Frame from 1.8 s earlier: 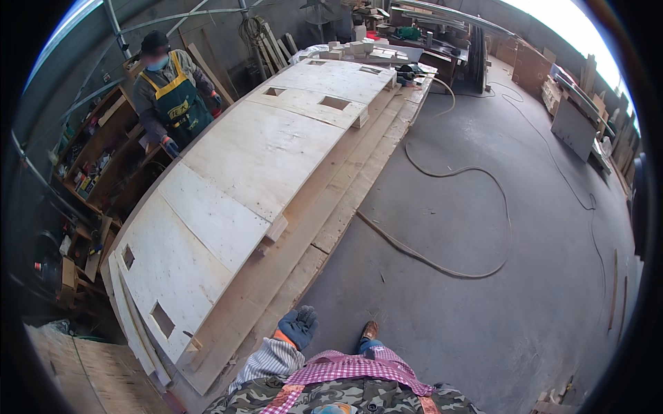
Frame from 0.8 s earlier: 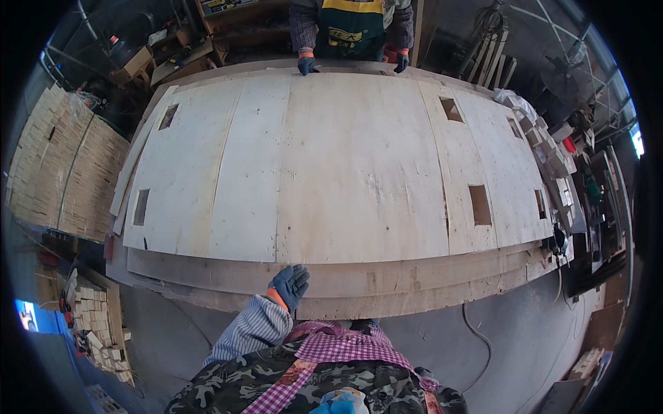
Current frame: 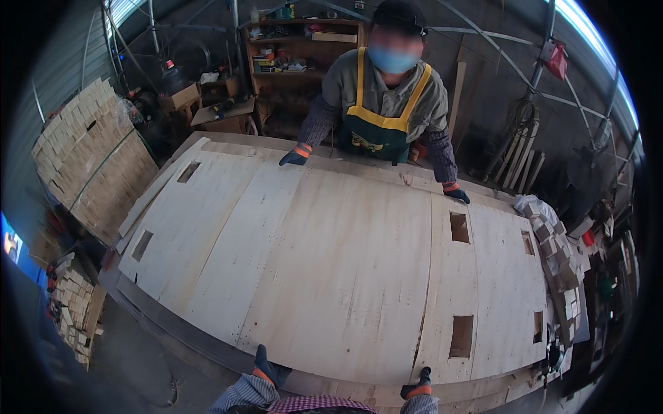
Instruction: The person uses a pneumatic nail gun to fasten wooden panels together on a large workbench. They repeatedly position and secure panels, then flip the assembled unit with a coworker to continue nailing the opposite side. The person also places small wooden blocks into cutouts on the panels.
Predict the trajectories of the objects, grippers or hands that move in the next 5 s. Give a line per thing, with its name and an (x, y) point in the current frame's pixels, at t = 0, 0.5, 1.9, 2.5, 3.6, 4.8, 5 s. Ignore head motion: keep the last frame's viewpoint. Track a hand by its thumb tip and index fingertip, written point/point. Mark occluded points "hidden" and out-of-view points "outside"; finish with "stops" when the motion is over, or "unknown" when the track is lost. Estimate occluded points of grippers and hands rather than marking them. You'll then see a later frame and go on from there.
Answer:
large plywood panel with cutouts and blocks: (337, 269) (336, 265) (329, 260) (328, 270) (335, 325) outside (311, 399)
left hand: (258, 345)/(279, 343) (256, 336)/(276, 334) (251, 337)/(258, 329) (218, 345)/(223, 323) (191, 345)/(200, 316) outside/(205, 410) (209, 412)/(218, 408)
right hand: (429, 368)/(419, 366) (438, 368)/(428, 365) (417, 367)/(408, 351) (463, 395)/(444, 380) (480, 400)/(476, 388) outside outside

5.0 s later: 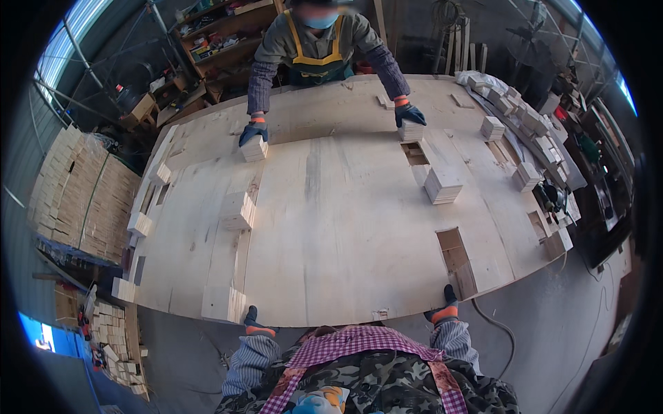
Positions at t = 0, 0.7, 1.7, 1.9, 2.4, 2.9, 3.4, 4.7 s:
large plywood panel with cutouts and blocks: (337, 223) (335, 213) (335, 183) stops
left hand: (250, 304)/(260, 301) (251, 293)/(259, 290) (410, 336)/(416, 330) (431, 347)/(436, 339) (448, 329)/(452, 317) (396, 312)/(396, 293) (344, 320)/(353, 326) (330, 338)/(335, 350)
right hand: (450, 284)/(439, 283) (441, 278)/(434, 273) (454, 327)/(460, 296) (468, 343)/(471, 304) (470, 321)/(462, 319) (417, 356)/(417, 356) (408, 347)/(399, 355) (429, 337)/(418, 343)

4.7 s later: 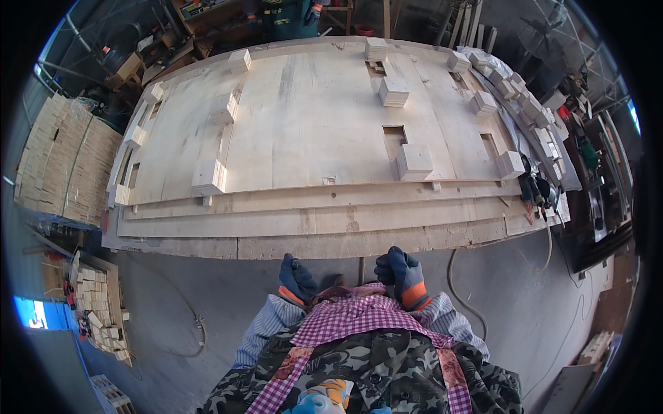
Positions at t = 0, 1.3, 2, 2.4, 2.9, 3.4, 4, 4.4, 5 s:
left hand: (288, 254)/(292, 267) (387, 222)/(396, 232) (387, 215)/(395, 218) (384, 216)/(393, 218) (394, 187)/(369, 185) (417, 172)/(381, 163) (419, 169)/(383, 158) (415, 170)/(381, 162) (368, 178)/(335, 172)
right hand: (395, 248)/(384, 258) (505, 196)/(502, 195) (498, 170)/(510, 154) (499, 170)/(511, 155) (499, 176)/(512, 159) stops

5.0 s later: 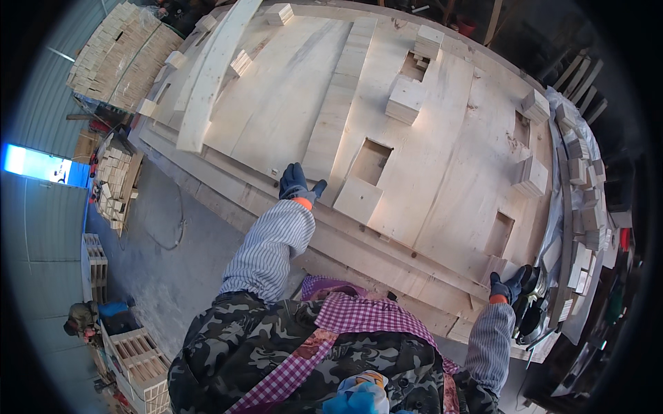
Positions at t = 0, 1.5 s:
long plywood slat: (218, 70) (313, 111)
left hand: (325, 185)/(295, 163) (275, 187)/(270, 169)

